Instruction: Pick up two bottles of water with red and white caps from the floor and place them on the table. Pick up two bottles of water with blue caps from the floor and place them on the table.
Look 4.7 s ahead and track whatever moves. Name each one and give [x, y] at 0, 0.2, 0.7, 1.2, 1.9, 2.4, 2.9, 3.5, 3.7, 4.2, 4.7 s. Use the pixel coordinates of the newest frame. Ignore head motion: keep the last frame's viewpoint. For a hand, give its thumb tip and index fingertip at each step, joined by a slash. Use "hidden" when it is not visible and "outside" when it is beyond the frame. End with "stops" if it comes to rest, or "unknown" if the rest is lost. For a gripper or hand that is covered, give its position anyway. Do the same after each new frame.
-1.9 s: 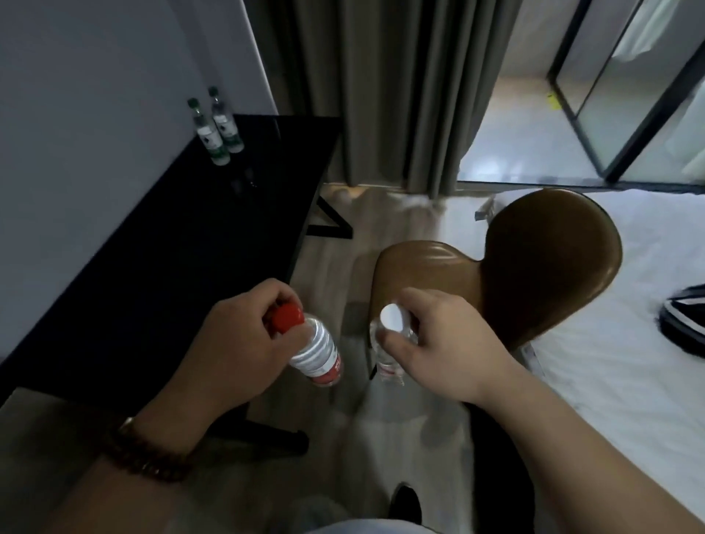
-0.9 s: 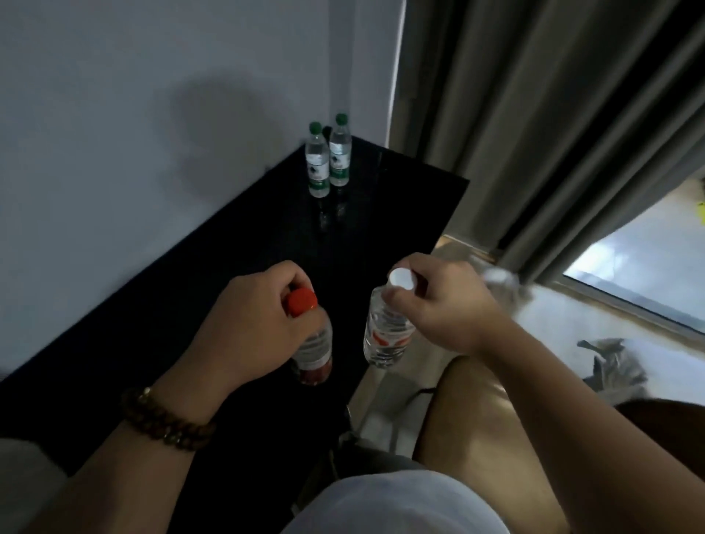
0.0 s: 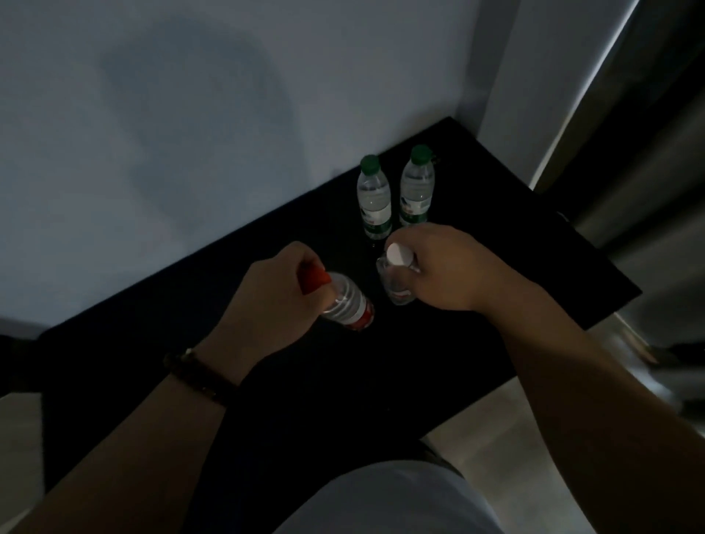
red-capped water bottle: [343, 301] [359, 282] [377, 258] [383, 259] [384, 260] [382, 260] [382, 260] hidden hidden hidden hidden
white-capped water bottle: [397, 276] [411, 253] [420, 238] [418, 239] [419, 238] [423, 233] [423, 233] hidden hidden hidden hidden
left hand: [335, 290]/[323, 275] [361, 262]/[349, 247] [382, 235]/[371, 221] [391, 236]/[380, 223] [399, 239]/[378, 228] [363, 244]/[342, 245] [257, 387]/[235, 407] outside outside outside outside
right hand: [388, 272]/[391, 258] [406, 238]/[411, 228] [417, 217]/[427, 210] [416, 219]/[419, 208] [416, 222]/[417, 203] [405, 235]/[427, 248] [301, 367]/[328, 369] outside outside outside outside

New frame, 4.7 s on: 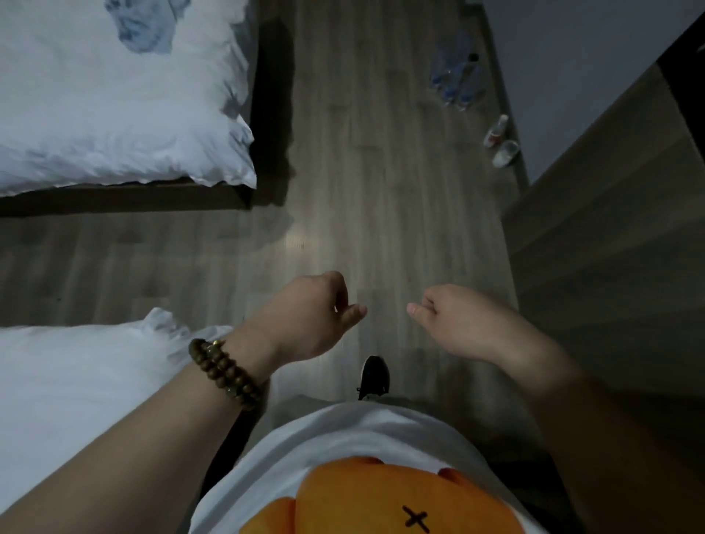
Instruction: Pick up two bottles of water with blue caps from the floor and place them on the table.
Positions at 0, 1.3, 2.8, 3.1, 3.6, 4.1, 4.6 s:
left hand: [366, 302]/[344, 304] outside outside outside outside outside [448, 37]/[451, 37]
right hand: [408, 300]/[436, 323] outside/[393, 1] outside outside outside outside [453, 58]/[463, 68]

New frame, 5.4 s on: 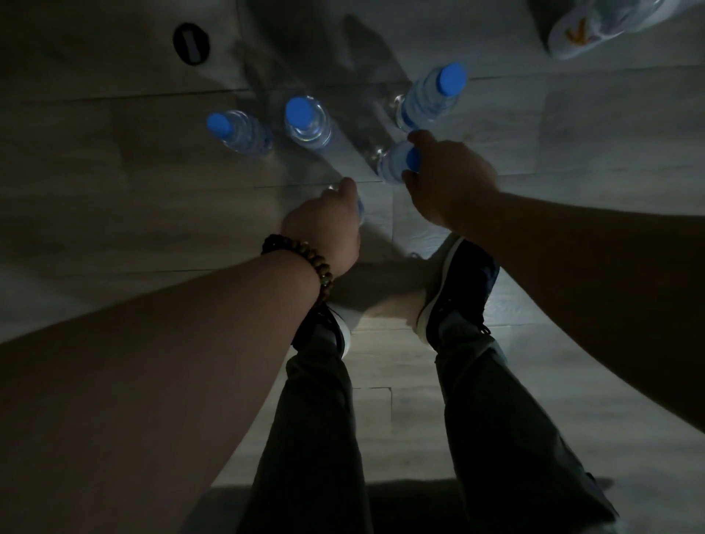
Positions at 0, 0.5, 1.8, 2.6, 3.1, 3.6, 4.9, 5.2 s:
blue-capped water bottle: [355, 207] [351, 227] hidden hidden hidden hidden hidden hidden
blue-capped water bottle: [399, 162] [412, 195] hidden hidden hidden hidden hidden hidden
left hand: [354, 226]/[345, 190] [351, 254]/[344, 207] unknown
right hand: [407, 167]/[415, 132] [418, 208]/[429, 165] unknown

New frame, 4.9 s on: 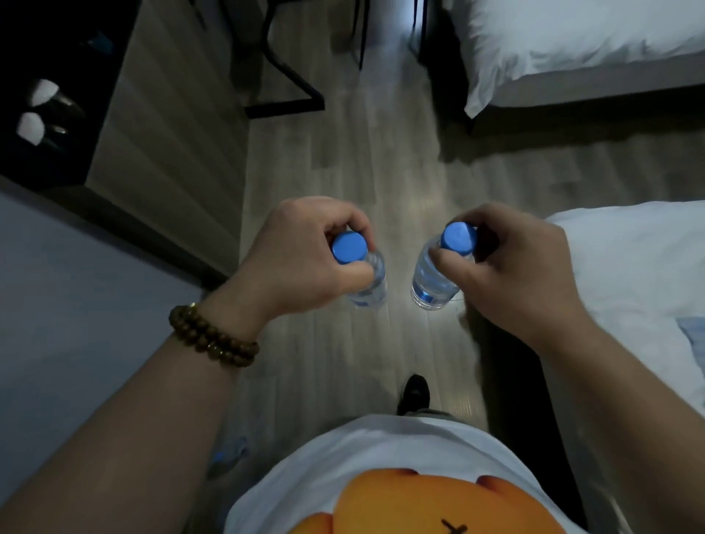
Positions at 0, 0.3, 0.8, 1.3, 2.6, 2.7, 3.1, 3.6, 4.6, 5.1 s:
blue-capped water bottle: [363, 274] [391, 210] [368, 123] [336, 59] outside outside outside outside outside outside
blue-capped water bottle: [438, 271] [476, 196] [408, 83] [382, 4] outside outside outside outside outside outside
left hand: [363, 264]/[370, 250] [400, 156]/[400, 146] [368, 32]/[359, 28] outside outside outside outside outside outside outside
right hand: [437, 248]/[451, 238] [473, 164]/[485, 151] [408, 47]/[419, 37] outside outside outside outside outside outside outside

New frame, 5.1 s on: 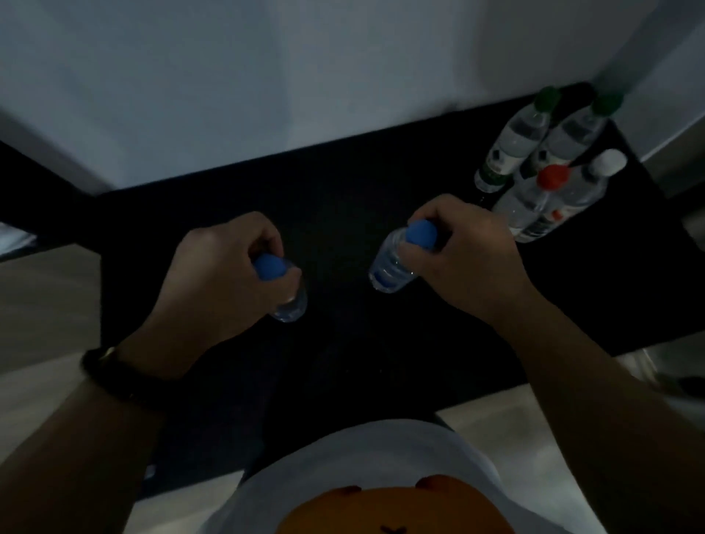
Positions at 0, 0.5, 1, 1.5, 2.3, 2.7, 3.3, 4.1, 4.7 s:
blue-capped water bottle: [284, 292] [369, 245] [378, 209] [375, 198] [382, 201] [382, 201] [382, 201] hidden hidden
blue-capped water bottle: [398, 259] [463, 214] [459, 178] [449, 178] [449, 176] [449, 176] hidden hidden hidden
left hand: [300, 274]/[276, 259] [402, 212]/[390, 196] [417, 167]/[404, 150] [410, 157]/[401, 140] [399, 167]/[355, 165] [342, 265]/[323, 296] outside outside outside
right hand: [401, 244]/[416, 229] [458, 192]/[466, 175] [455, 150]/[470, 139] [445, 151]/[456, 143] [470, 153]/[490, 119] [383, 247]/[393, 247] [81, 493]/[89, 465] outside outside

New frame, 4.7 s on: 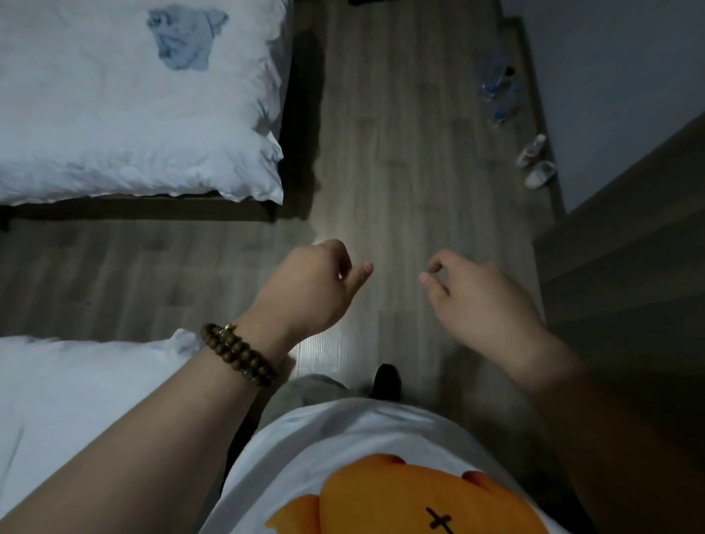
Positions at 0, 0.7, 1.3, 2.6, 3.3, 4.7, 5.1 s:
left hand: [369, 260]/[346, 274] [308, 34]/[289, 44] outside outside outside [513, 26]/[519, 30] [505, 51]/[514, 54]
right hand: [423, 272]/[432, 276] [352, 50]/[362, 60] outside outside outside [515, 49]/[521, 58] [509, 74]/[520, 81]

